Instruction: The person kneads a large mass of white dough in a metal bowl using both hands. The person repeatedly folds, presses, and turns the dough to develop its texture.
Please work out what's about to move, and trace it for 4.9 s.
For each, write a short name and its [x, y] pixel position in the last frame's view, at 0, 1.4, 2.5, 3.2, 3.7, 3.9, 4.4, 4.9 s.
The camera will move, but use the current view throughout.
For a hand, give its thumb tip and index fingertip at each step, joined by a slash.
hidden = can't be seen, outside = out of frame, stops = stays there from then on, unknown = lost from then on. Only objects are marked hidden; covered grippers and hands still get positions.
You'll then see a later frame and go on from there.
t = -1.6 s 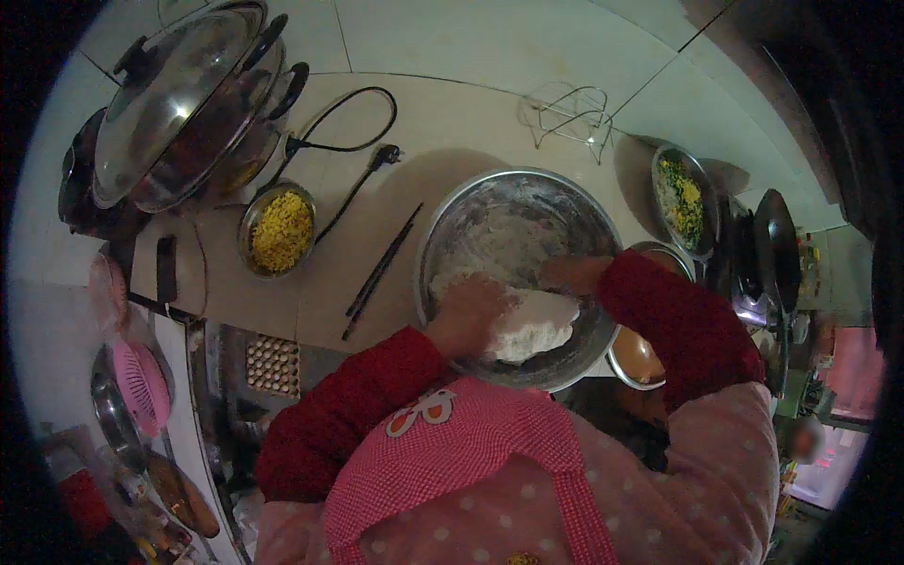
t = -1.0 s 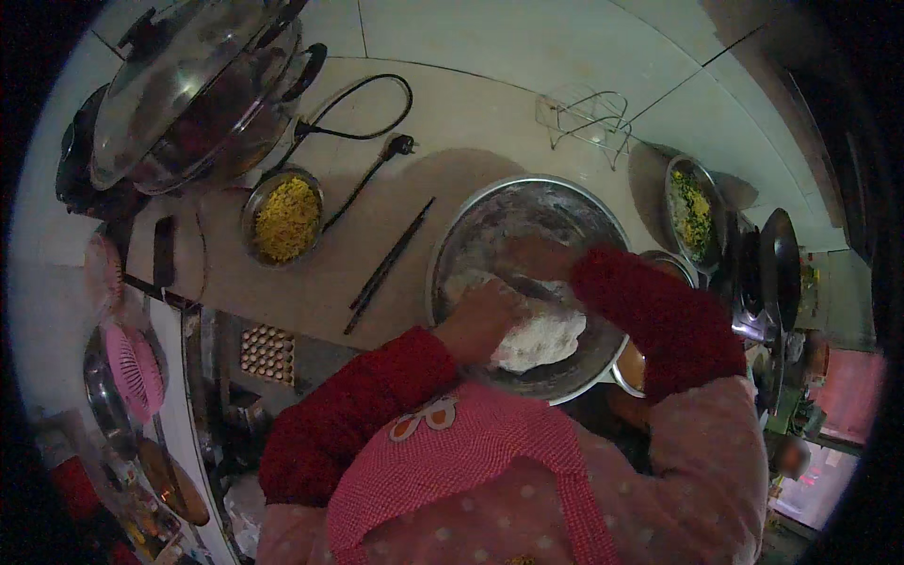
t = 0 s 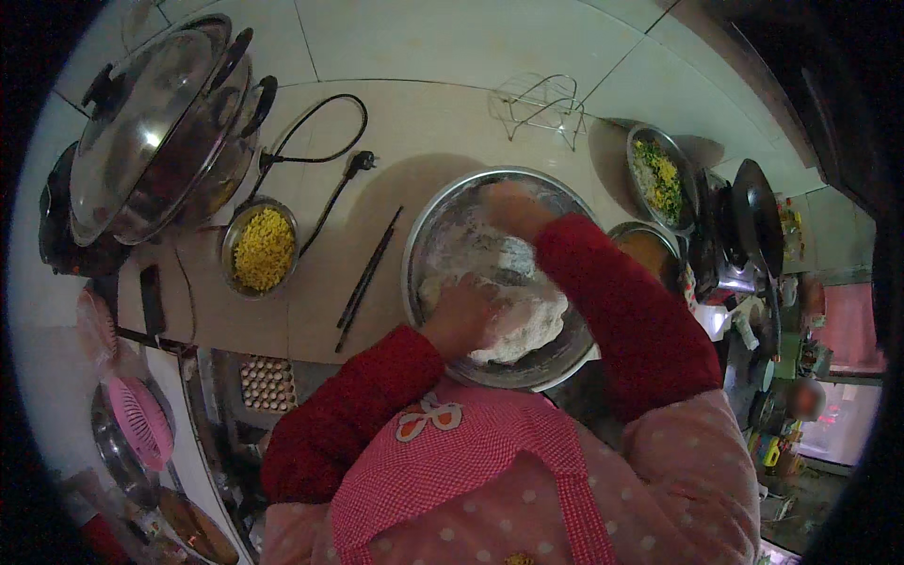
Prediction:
right hand: [493, 230]/[497, 222] [500, 254]/[483, 234] [511, 254]/[498, 243] [549, 258]/[542, 245] [561, 239]/[553, 222] [585, 274]/[575, 264] [549, 276]/[541, 274] [568, 314]/[554, 308]

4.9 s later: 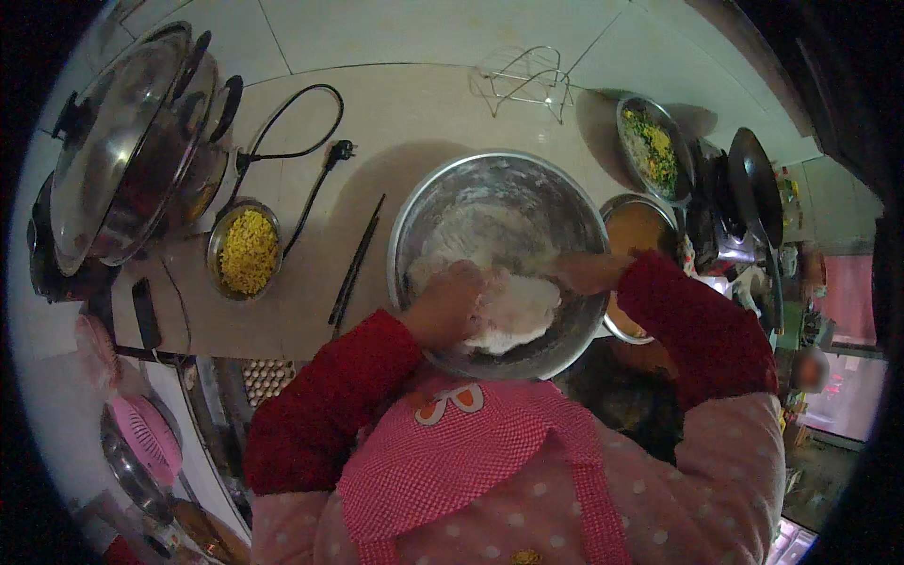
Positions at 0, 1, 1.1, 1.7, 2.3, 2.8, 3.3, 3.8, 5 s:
white dough mass: [493, 302] [499, 264] [497, 264] [479, 242] [486, 238] [491, 239] [477, 247] [495, 259] [493, 268]
left hand: [491, 324]/[503, 289] [478, 235]/[479, 210] [477, 235]/[480, 210] [493, 240]/[477, 188] [477, 237]/[474, 195] [483, 235]/[480, 199] [507, 318]/[508, 272] [460, 245]/[456, 210] [507, 232]/[520, 209]
right hand: [557, 289]/[541, 284] [507, 291]/[515, 276] [511, 288]/[520, 270] [497, 247]/[482, 230] [531, 272]/[531, 256] [486, 343]/[480, 332] [542, 271]/[524, 244] [544, 262]/[541, 237] [488, 287]/[480, 268]

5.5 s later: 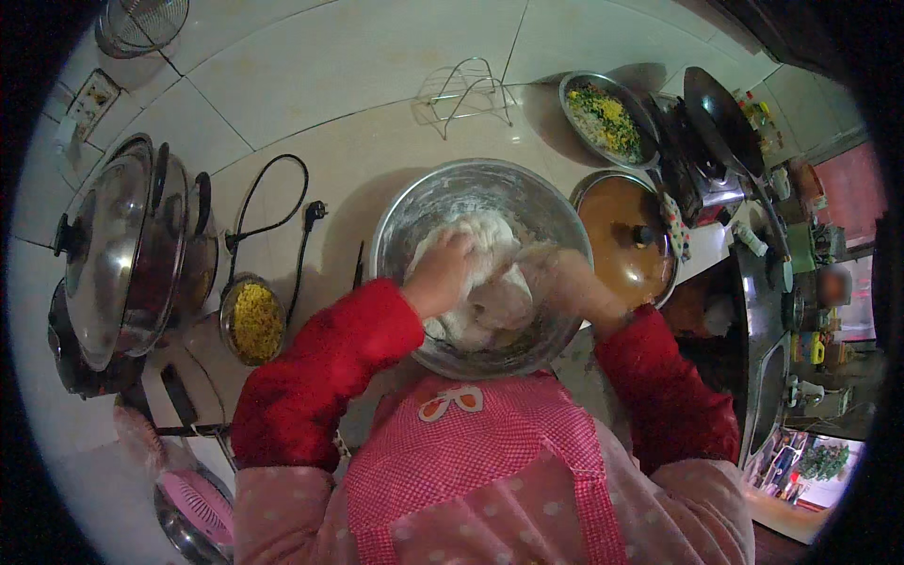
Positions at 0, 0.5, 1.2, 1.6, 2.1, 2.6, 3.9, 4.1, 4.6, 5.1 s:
white dough mass: [476, 280] [473, 304] [475, 283] [481, 303] [479, 296] [480, 291] [487, 294] [478, 285] [479, 282] [464, 283]
large steel mixing bowl: [482, 268] [482, 268] [482, 268] [482, 268] [482, 268] [482, 268] [482, 274] [472, 276] [474, 289] [446, 272]
left hand: [466, 278]/[489, 256] [458, 343]/[461, 272] [458, 247]/[456, 208] [473, 323]/[471, 259] [470, 280]/[470, 253] [466, 256]/[466, 223] [453, 300]/[459, 250] [466, 304]/[451, 270] [448, 247]/[461, 213] [446, 282]/[463, 253]
right hand: [515, 283]/[511, 259] [481, 332]/[473, 292] [483, 247]/[483, 211] [500, 339]/[477, 282] [489, 298]/[496, 264] [491, 258]/[486, 229] [513, 279]/[508, 262] [503, 229]/[497, 206] [473, 277]/[503, 233] [523, 243]/[517, 225]

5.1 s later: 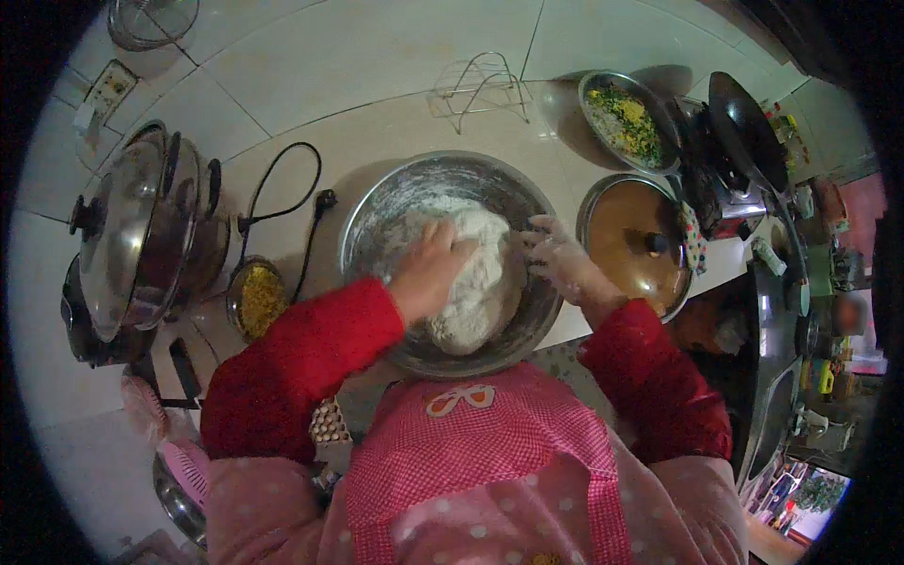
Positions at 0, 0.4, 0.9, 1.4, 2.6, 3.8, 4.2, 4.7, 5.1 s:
white dough mass: [469, 275] [460, 307] [465, 287] [459, 301] [446, 292] [453, 285] [453, 321] [469, 311] [467, 308]
left hand: [451, 274]/[470, 246] [455, 336]/[440, 269] [455, 267]/[452, 214] [452, 323]/[448, 261] [451, 303]/[440, 241] [442, 263]/[439, 224] [437, 343]/[431, 288] [466, 348]/[457, 288] [460, 340]/[454, 290]
right hand: [531, 240]/[528, 223] [467, 348]/[470, 279] [490, 282]/[495, 264] [492, 299]/[474, 244] [475, 272]/[457, 239] [472, 268]/[456, 226] [476, 352]/[455, 301] [444, 261]/[436, 257] [512, 250]/[499, 247]

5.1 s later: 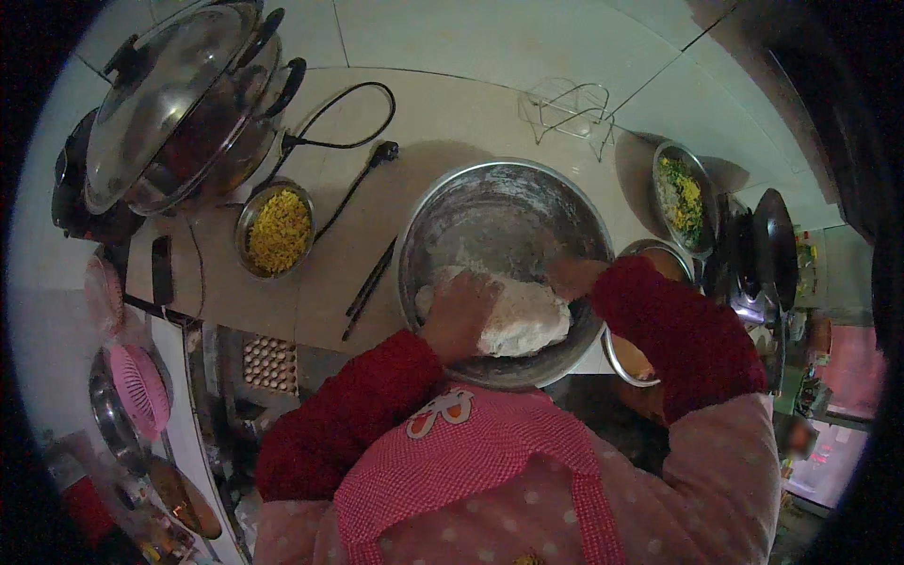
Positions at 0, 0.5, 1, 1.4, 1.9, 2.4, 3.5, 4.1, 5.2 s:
white dough mass: [500, 312] [501, 314] [497, 308] [504, 278] [495, 269] [488, 241] [483, 237] stops
left hand: [481, 339]/[496, 291] [487, 325]/[499, 290] [495, 339]/[532, 299] [493, 277]/[519, 231] [491, 249]/[501, 212] [491, 284]/[489, 233] [478, 257]/[481, 220] [473, 251]/[478, 220] [466, 249]/[472, 218]
right hand: [550, 273]/[539, 265] [516, 273]/[502, 263] [566, 278]/[564, 265] [513, 358]/[504, 330] [519, 291]/[514, 273] [513, 267]/[499, 246] [522, 301]/[522, 279] [508, 292]/[503, 272] [523, 274]/[526, 254]

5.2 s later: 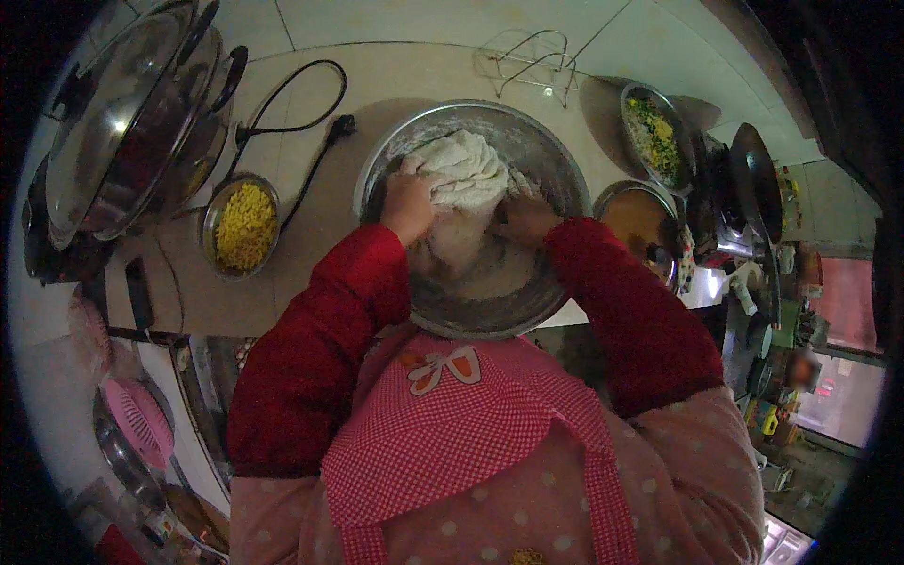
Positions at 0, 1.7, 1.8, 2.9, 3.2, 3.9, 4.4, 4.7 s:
white dough mass: [455, 195] [450, 204] [450, 205] [475, 224] [469, 232] [474, 218] stops
left hand: [441, 209]/[443, 178] [477, 272]/[483, 265] [472, 266]/[479, 260] [449, 240]/[451, 198] [485, 197]/[478, 158] [474, 167]/[467, 148] [464, 201]/[478, 188] [446, 173]/[480, 180]
right hand: [503, 228]/[504, 208] [518, 261]/[484, 219] [512, 251]/[481, 208] [478, 245]/[478, 198] [464, 258]/[458, 239] [501, 224]/[490, 207] [475, 195]/[466, 204] [460, 221]/[457, 201]

